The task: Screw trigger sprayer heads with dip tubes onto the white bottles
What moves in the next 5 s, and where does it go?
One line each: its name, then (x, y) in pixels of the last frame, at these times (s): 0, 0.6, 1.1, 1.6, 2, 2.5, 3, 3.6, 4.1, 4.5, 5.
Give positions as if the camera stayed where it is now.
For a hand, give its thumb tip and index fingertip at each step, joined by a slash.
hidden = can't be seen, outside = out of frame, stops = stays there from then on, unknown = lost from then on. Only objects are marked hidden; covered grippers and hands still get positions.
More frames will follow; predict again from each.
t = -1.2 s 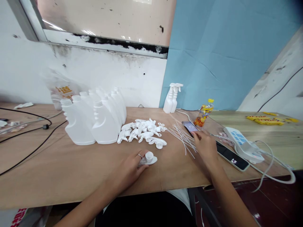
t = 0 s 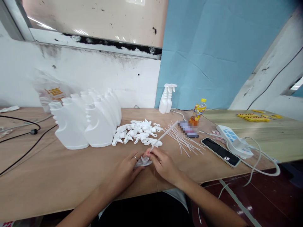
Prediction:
white trigger sprayer head: (144, 161) (145, 161) (145, 161) (145, 161) (144, 161) (145, 161) (143, 160) (191, 130) (194, 129) (203, 127) (198, 128)
white plastic bottle: (98, 130) (98, 130) (98, 130) (98, 130) (98, 130) (98, 130) (98, 130) (98, 130) (105, 127) (106, 141) (109, 143)
thin translucent dip tube: (163, 136) (164, 134) (162, 130) (167, 146) (172, 152) (144, 136) (124, 121) (161, 131) (161, 128) (164, 125) (165, 133)
left hand: (142, 166)/(146, 156) (143, 166)/(147, 154) (144, 166)/(147, 155) (143, 166)/(147, 154) (143, 166)/(147, 155) (143, 166)/(147, 159) (143, 160)/(144, 149) (109, 129)/(80, 109) (112, 137)/(97, 121) (116, 146)/(114, 127) (118, 148)/(124, 133)
right hand: (148, 154)/(146, 158) (148, 153)/(146, 157) (148, 153)/(147, 157) (147, 156)/(145, 159) (148, 156)/(145, 161) (146, 154)/(148, 160) (149, 166)/(140, 153) (189, 131)/(183, 129) (198, 128)/(189, 128) (207, 128)/(197, 126) (199, 130)/(191, 129)

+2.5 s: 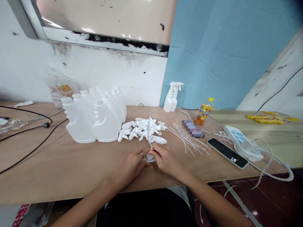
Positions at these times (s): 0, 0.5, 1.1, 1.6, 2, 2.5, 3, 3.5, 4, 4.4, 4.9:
white trigger sprayer head: (150, 158) (149, 155) (199, 127) (202, 126) (211, 126) (206, 126) (171, 140) (170, 143) (170, 143) stops
white plastic bottle: (106, 125) (106, 125) (106, 125) (112, 122) (113, 136) (116, 137) (128, 149) (128, 151) stops
thin translucent dip tube: (149, 132) (130, 117) (166, 128) (166, 126) (170, 123) (170, 130) hidden hidden hidden hidden hidden
left hand: (148, 162)/(151, 155) (148, 156)/(148, 146) (115, 124)/(89, 104) (118, 133)/(105, 117) (122, 141)/(121, 123) (124, 144)/(130, 129) (137, 158)/(149, 145) (136, 159)/(150, 147) stops
right hand: (150, 150)/(153, 157) (154, 162)/(145, 149) (195, 130)/(189, 128) (204, 127)/(195, 126) (214, 127)/(204, 124) (206, 129)/(197, 127) (165, 145)/(164, 137) (160, 149)/(164, 138) (160, 148)/(163, 138) (162, 145)/(163, 138) (159, 152)/(160, 147)

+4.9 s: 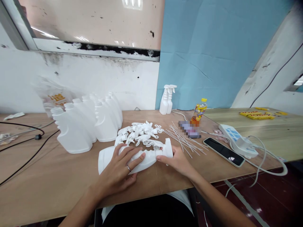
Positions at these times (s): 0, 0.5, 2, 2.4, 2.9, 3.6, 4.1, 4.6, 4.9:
white trigger sprayer head: (167, 149) (164, 150) (186, 127) (191, 101) (164, 89) (161, 88) stops
white plastic bottle: (125, 160) (121, 162) (146, 151) (157, 117) (161, 108) (158, 106) stops
white trigger sprayer head: hidden hidden (118, 141) (118, 141) (118, 141) (116, 144) (117, 147) (145, 166) (148, 166)
small white gasket ring: hidden hidden hidden hidden hidden hidden (159, 128) (155, 146) (148, 162)
left hand: (134, 168)/(147, 155) (147, 170)/(150, 144) (137, 163)/(139, 153) (139, 161)/(142, 149) (133, 159)/(132, 147) (127, 156)/(125, 149) (121, 156)/(120, 149) (145, 169)/(143, 164) (146, 167)/(147, 162)
right hand: (156, 157)/(157, 151) (153, 159)/(153, 151) (167, 144)/(164, 132) (156, 127)/(162, 117) (162, 113)/(164, 106) (162, 117)/(160, 117) (160, 128)/(158, 129) (158, 146)/(154, 148) (156, 168)/(148, 166)

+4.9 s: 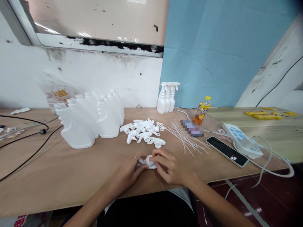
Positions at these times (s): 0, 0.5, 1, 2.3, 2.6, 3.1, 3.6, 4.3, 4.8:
white trigger sprayer head: (150, 163) (152, 163) (151, 164) (149, 163) (150, 163) (150, 164) (149, 166) (149, 162) (156, 168)
thin translucent dip tube: hidden hidden hidden (173, 133) (172, 134) (158, 128) (156, 128) (161, 129) (138, 143)
left hand: (147, 164)/(149, 159) (146, 166)/(152, 159) (147, 167)/(151, 159) (147, 170)/(151, 158) (148, 169)/(152, 157) (147, 169)/(152, 158) (148, 169)/(153, 158) (147, 167)/(150, 158) (130, 153)/(130, 143)
right hand: (158, 165)/(150, 163) (152, 169)/(150, 160) (154, 169)/(150, 160) (151, 155)/(152, 158) (151, 154)/(153, 157) (151, 155)/(155, 163) (151, 159)/(153, 163) (152, 164)/(148, 159) (163, 165)/(155, 158)

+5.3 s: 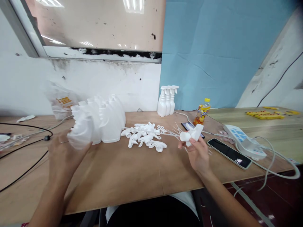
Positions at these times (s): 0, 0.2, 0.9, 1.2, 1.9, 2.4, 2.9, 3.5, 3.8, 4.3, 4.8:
white plastic bottle: (80, 134) (98, 138) (140, 156) (138, 158) (138, 158) (139, 159) (140, 160) (139, 162) (137, 161) (128, 161) (126, 163)
white trigger sprayer head: (192, 135) (198, 132) (174, 142) (171, 147) (169, 148) (170, 149) (170, 150) (173, 153) (170, 151) (170, 153) (168, 154)
left hand: (93, 141)/(76, 129) (101, 144)/(92, 131) (134, 166)/(143, 148) (131, 167)/(141, 150) (131, 168)/(140, 151) (130, 169)/(140, 150) (131, 170)/(141, 152) (131, 171)/(142, 153) (130, 169)/(141, 153) (148, 165)/(159, 143) (147, 166)/(157, 149)
right hand: (190, 138)/(187, 134) (198, 136)/(194, 132) (173, 146)/(170, 143) (167, 153)/(167, 143) (165, 154)/(168, 143) (164, 154)/(167, 143) (165, 157)/(167, 143) (163, 158)/(165, 155) (162, 153)/(169, 161) (159, 161)/(159, 154) (158, 160)/(159, 157)

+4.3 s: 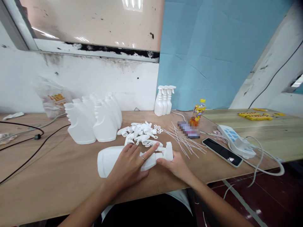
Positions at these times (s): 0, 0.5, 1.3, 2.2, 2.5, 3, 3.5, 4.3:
white plastic bottle: (124, 161) (122, 163) (138, 156) (158, 110) (154, 108) stops
white trigger sprayer head: (168, 152) (165, 153) (173, 130) (163, 90) (156, 90) stops
white trigger sprayer head: hidden hidden hidden (155, 146) (155, 146) (155, 146) (155, 146) (150, 162)
small white gasket ring: hidden hidden hidden hidden hidden hidden (157, 126) (152, 160)
left hand: (145, 164)/(156, 143) (143, 166)/(154, 148) (131, 161)/(136, 147) (155, 175)/(155, 165) (155, 175)/(155, 166) (156, 176)/(155, 165) (155, 175)/(155, 165) (150, 166)/(153, 156)
right hand: (156, 160)/(156, 154) (155, 160)/(156, 157) (174, 138)/(172, 139) (158, 114)/(161, 110) (155, 111)/(159, 106) (159, 122)/(156, 121) (157, 126)/(158, 128) (151, 163)/(156, 161)

